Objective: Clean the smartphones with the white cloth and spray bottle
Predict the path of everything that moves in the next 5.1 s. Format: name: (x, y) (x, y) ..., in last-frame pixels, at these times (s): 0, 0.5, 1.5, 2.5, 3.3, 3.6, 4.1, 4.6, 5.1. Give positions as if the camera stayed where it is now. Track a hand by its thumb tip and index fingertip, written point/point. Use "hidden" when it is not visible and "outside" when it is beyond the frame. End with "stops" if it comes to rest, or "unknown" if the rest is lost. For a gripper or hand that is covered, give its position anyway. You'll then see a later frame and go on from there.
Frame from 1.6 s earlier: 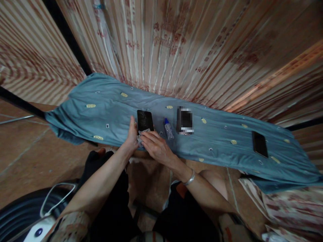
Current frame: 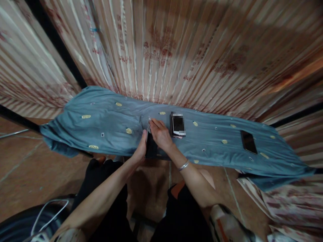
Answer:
blue-purple smartphone with cracked screen: (152, 143) (150, 141) (150, 144) (152, 141) (148, 137) (147, 135) (150, 135) (152, 136) (154, 139)
small white cloth: (150, 124) (152, 123) (157, 126) (161, 128) (156, 143) (156, 147) (152, 147) (146, 147) (149, 142)
left hand: (146, 130)/(155, 128) (142, 129)/(155, 130) (143, 135)/(154, 133) (145, 132)/(158, 133) (142, 129)/(153, 130) (139, 127)/(153, 128) (143, 130)/(157, 130) (140, 130)/(157, 131) (144, 132)/(153, 138)
right hand: (150, 126)/(147, 122) (152, 120)/(149, 124) (158, 123)/(152, 118) (163, 128)/(158, 123) (159, 145)/(152, 140) (159, 150)/(152, 147) (154, 152)/(149, 150) (148, 153)/(142, 150) (151, 146)/(145, 142)

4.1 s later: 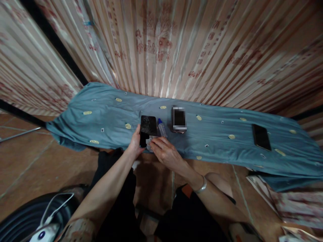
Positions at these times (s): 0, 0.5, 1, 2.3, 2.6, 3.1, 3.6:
blue-purple smartphone with cracked screen: (148, 131) (150, 131) (152, 135) (154, 144) (153, 140) (150, 138) (147, 135)
small white cloth: (150, 143) (143, 143) (146, 138) (154, 125) (157, 125) (157, 126) (150, 135)
left hand: (141, 125)/(156, 125) (138, 125)/(155, 126) (142, 128)/(151, 134) (147, 131)/(160, 130) (144, 130)/(158, 129) (140, 128)/(155, 126) (136, 125)/(153, 124)
right hand: (152, 148)/(146, 145) (145, 148)/(140, 146) (148, 141)/(143, 137) (156, 131)/(150, 124) (159, 129)/(153, 123) (159, 131)/(153, 124) (154, 141)/(146, 134)

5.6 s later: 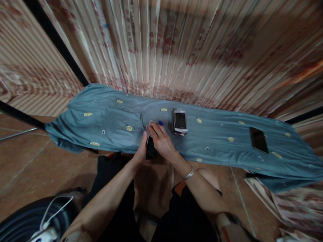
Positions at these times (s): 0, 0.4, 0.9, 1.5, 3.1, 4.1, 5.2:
blue-purple smartphone with cracked screen: (152, 143) (152, 144) (150, 139) (151, 142) hidden (142, 132) (149, 139)
small white cloth: (150, 125) (153, 126) (157, 125) (153, 123) (145, 140) (145, 143) (155, 133)
left hand: (146, 131)/(154, 127) (147, 130)/(158, 132) (139, 129)/(154, 129) (144, 131)/(155, 127) unknown
right hand: (152, 134)/(147, 127) (157, 129)/(151, 121) (161, 129)/(155, 122) (156, 133)/(150, 123) (150, 150)/(139, 140) (148, 152)/(139, 147) (157, 137)/(151, 132)

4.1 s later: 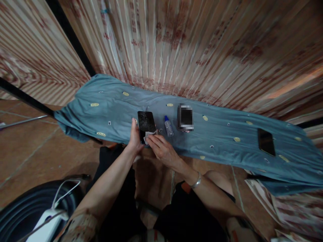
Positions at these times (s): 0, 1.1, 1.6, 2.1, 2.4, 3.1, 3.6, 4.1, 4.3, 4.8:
blue-purple smartphone with cracked screen: (147, 126) (154, 133) (155, 135) (157, 140) (157, 143) (153, 135) (150, 131) (149, 130) stops
small white cloth: (149, 136) (160, 127) (154, 130) (159, 123) (161, 122) (163, 123) (158, 131) (156, 137) (155, 140) (154, 142)
left hand: (133, 118)/(152, 120) (146, 121)/(160, 122) (147, 124)/(161, 124) unknown
right hand: (152, 145)/(144, 140) (162, 131)/(156, 126) (157, 137)/(150, 130) (160, 131)/(153, 125) (165, 126)/(159, 119) (166, 126)/(161, 119) (160, 134)/(154, 128) (159, 141)/(152, 135) (157, 144)/(151, 139) (158, 146)/(152, 140)

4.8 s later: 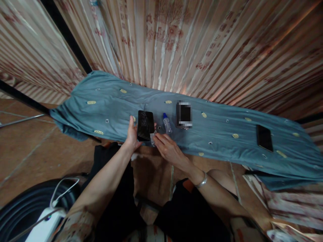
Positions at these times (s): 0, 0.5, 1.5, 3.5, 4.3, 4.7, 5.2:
blue-purple smartphone with cracked screen: (146, 126) (148, 127) (151, 133) (146, 130) (146, 137) (149, 139) (150, 139)
small white cloth: (153, 139) (144, 140) (149, 125) (158, 127) (147, 125) (153, 119) (152, 123)
left hand: (131, 116)/(152, 117) (133, 119)/(154, 118) (145, 124)/(154, 119) (150, 125)/(147, 118) (144, 122)/(153, 121) (147, 125)/(154, 123) (147, 126)/(154, 123)
right hand: (156, 144)/(150, 138) (147, 145)/(141, 141) (154, 131)/(145, 122) (155, 126)/(156, 124) (149, 136)/(143, 124) (154, 130)/(148, 118) (153, 133)/(146, 120)

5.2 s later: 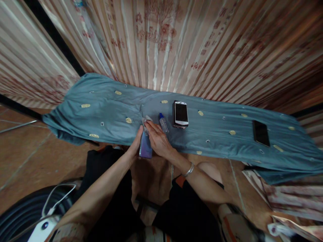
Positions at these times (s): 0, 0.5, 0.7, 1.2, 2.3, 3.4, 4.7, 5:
blue-purple smartphone with cracked screen: (146, 141) (145, 140) (145, 139) (145, 138) (146, 138) (145, 140) hidden (138, 129)
small white cloth: (147, 124) (151, 122) (149, 122) (149, 124) (151, 122) (146, 124) (137, 141) (140, 140)
right hand: (150, 134)/(142, 122) (153, 130)/(147, 119) (151, 132)/(144, 121) (151, 133)/(143, 122) (153, 131)/(147, 121) (149, 135)/(141, 124) (141, 149)/(134, 144) (144, 148)/(138, 142)

